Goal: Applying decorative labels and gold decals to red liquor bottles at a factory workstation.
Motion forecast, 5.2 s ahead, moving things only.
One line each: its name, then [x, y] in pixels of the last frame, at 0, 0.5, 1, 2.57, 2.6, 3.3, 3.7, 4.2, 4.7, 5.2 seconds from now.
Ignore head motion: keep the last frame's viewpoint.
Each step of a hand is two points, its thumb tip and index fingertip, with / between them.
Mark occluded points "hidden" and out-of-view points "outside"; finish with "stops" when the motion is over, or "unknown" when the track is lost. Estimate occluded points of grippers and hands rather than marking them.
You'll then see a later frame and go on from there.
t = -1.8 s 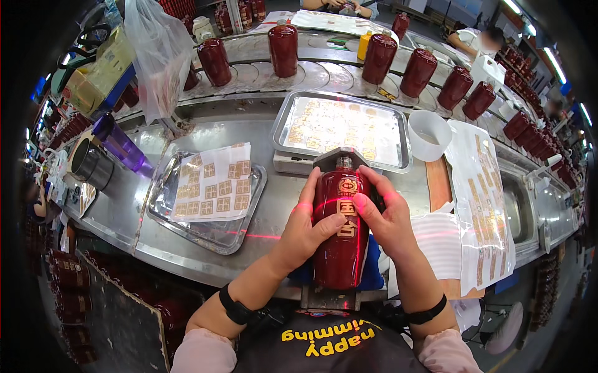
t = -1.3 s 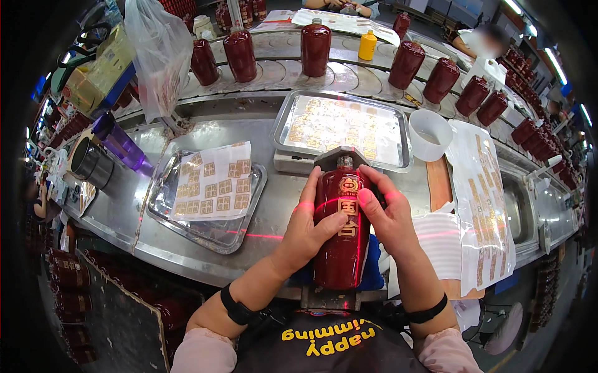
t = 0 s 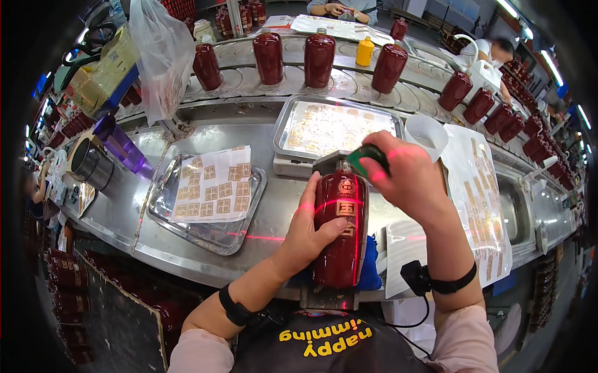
dark green scraper: [365, 159] [375, 196] hidden [364, 155] [361, 169] [370, 206] [371, 211] [370, 212] [353, 219] [370, 227]
left hand: [344, 219]/[318, 175] [332, 205]/[306, 165] [337, 185]/[338, 170] [347, 238]/[349, 211] [346, 239]/[349, 212] [338, 242]/[340, 212] [336, 244]/[343, 210] [345, 236]/[350, 201] [316, 241]/[311, 209] [334, 259]/[338, 220]
right hand: [365, 166]/[367, 149] [375, 177]/[376, 164] [365, 186]/[361, 168] [357, 162]/[356, 144] [355, 164]/[354, 146] [373, 189]/[371, 183] [377, 193]/[370, 192] [378, 196]/[369, 194] [364, 228]/[358, 220] [374, 209]/[367, 207]

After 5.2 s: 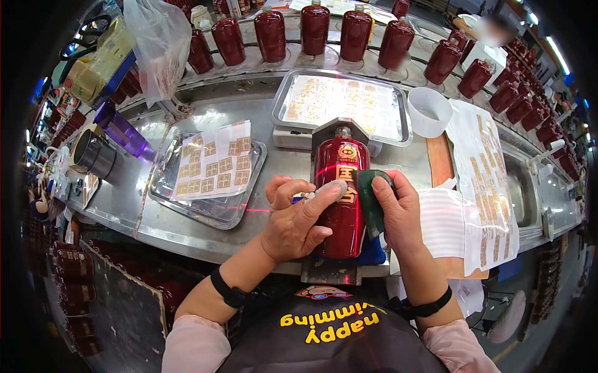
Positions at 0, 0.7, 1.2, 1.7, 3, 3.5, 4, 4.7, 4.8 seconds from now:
dark green scraper: [373, 199] [381, 193] [379, 205] [378, 209] [371, 195] hidden hidden [372, 177] [376, 176]
left hand: [334, 231]/[338, 189] [330, 223]/[331, 185] [331, 223]/[333, 192] [358, 232]/[364, 193] [331, 224]/[331, 194] [346, 193]/[321, 153] [342, 193]/[318, 150] [336, 191]/[342, 162] [336, 193]/[341, 163]
right hand: [376, 179]/[369, 178] [380, 180]/[385, 175] [380, 189]/[378, 188] [384, 190]/[380, 192] [374, 178]/[375, 175] [376, 205]/[369, 172] [372, 215]/[353, 190] [372, 161]/[372, 150] [380, 161]/[378, 148]

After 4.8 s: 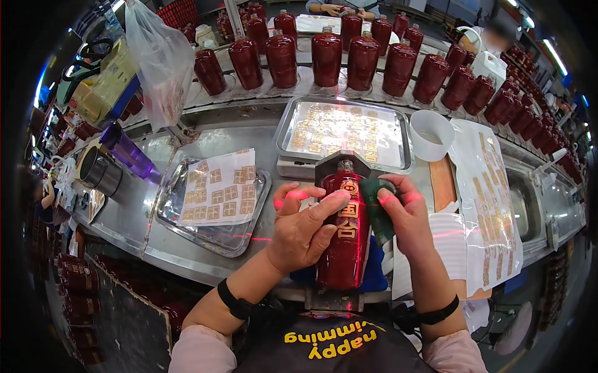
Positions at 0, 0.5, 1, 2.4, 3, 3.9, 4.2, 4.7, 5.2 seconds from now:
dark green scraper: [377, 206] [338, 235] [369, 214] [373, 224] [377, 226] hidden hidden hidden hidden
left hand: [337, 225]/[342, 196] [308, 228]/[305, 201] [335, 238]/[338, 203] [349, 225]/[359, 182] [344, 279]/[350, 233] [329, 279]/[297, 216] [327, 277]/[292, 213] [329, 278]/[298, 222] [322, 272]/[297, 224]
right hand: [381, 191]/[379, 178] [356, 256]/[343, 250] [374, 200]/[371, 193] [378, 209]/[371, 208] [384, 216]/[377, 212] [504, 266]/[499, 275] [505, 265]/[501, 272] [520, 238]/[521, 237] [476, 187]/[466, 181]

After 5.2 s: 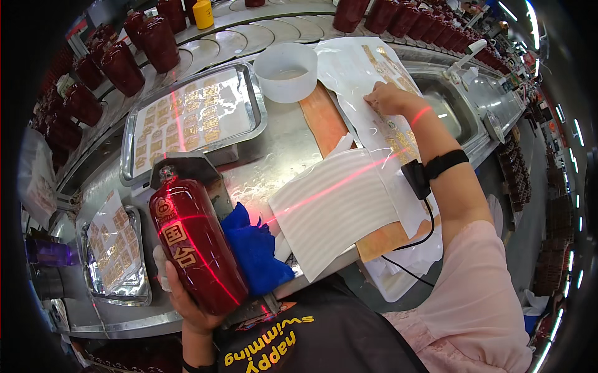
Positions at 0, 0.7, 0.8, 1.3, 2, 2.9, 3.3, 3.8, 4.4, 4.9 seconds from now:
gold decal strip with round green emblem: [387, 128] [390, 132] [387, 131] [385, 132] [407, 124] [423, 170] [420, 147] [387, 102] [327, 103] [366, 95]
left hand: [224, 283]/[168, 253] [230, 289]/[165, 254] [231, 289]/[165, 253] [227, 326]/[159, 268] [399, 141]/[380, 147] [444, 153]/[448, 147] [421, 113]/[427, 112] [348, 78]/[357, 72] [221, 58]/[217, 47] [150, 266]/[128, 234]
right hand: [379, 105]/[364, 103] [397, 123]/[385, 117] [386, 117]/[380, 112] [380, 116]/[380, 115] [416, 115]/[418, 116] [436, 190]/[423, 181] [440, 177]/[433, 177] [429, 116]/[421, 124] [357, 85]/[360, 78] [369, 76]/[377, 73]

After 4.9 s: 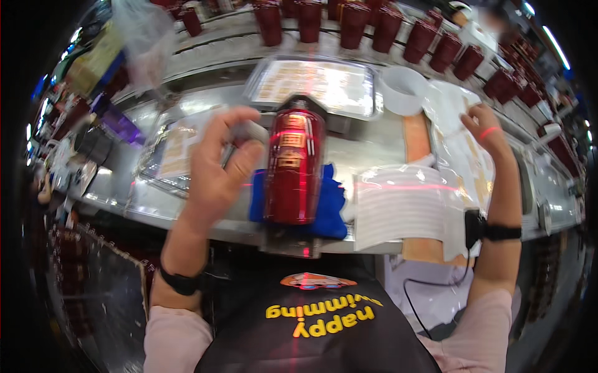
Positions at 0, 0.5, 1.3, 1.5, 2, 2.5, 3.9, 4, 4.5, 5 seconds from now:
gold decal strip with round green emblem: [455, 133] [367, 147] [287, 188] [299, 193] [304, 193] [310, 196] [306, 185] stops
left hand: [259, 146]/[254, 117] [292, 222]/[266, 163] [253, 178]/[245, 183] [257, 175]/[251, 183] [256, 174]/[250, 189] [268, 187]/[263, 192] [286, 174]/[275, 142] [284, 174]/[273, 143] [288, 177]/[274, 141] [288, 176]/[274, 140]
right hand: [462, 118]/[469, 119] [412, 122]/[432, 124] [344, 186]/[359, 189] [353, 198]/[367, 203] [348, 202]/[360, 205] [360, 197]/[366, 199] [353, 183]/[359, 193] [351, 183]/[357, 193] [348, 183]/[355, 194] [346, 184]/[352, 194]

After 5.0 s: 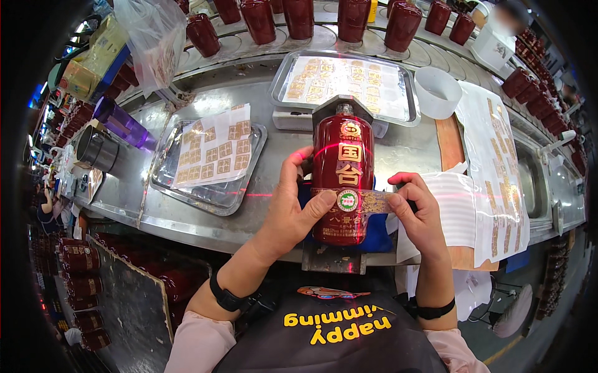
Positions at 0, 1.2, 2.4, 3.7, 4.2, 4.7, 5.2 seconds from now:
red liquor bottle with gold characters: [342, 178] [335, 167] [350, 175] [356, 173] [361, 180] [346, 175] [343, 179]
dark green scraper: hidden hidden [391, 219] [418, 185] [423, 195] hidden hidden
gold decal strip with round green emblem: [348, 200] [332, 197] [361, 187] [363, 181] [369, 189] [363, 197] [356, 201]
left hand: [336, 194]/[313, 149] [307, 183]/[303, 147] [350, 222]/[325, 153] [369, 230]/[321, 157] [369, 235]/[329, 157] [350, 244]/[316, 161] [347, 249]/[315, 164]
right hand: [389, 198]/[394, 207] [345, 242]/[352, 227] [383, 220]/[386, 209] [414, 196]/[418, 176] [425, 191]/[422, 174] [390, 217]/[387, 188] [365, 234]/[367, 197]

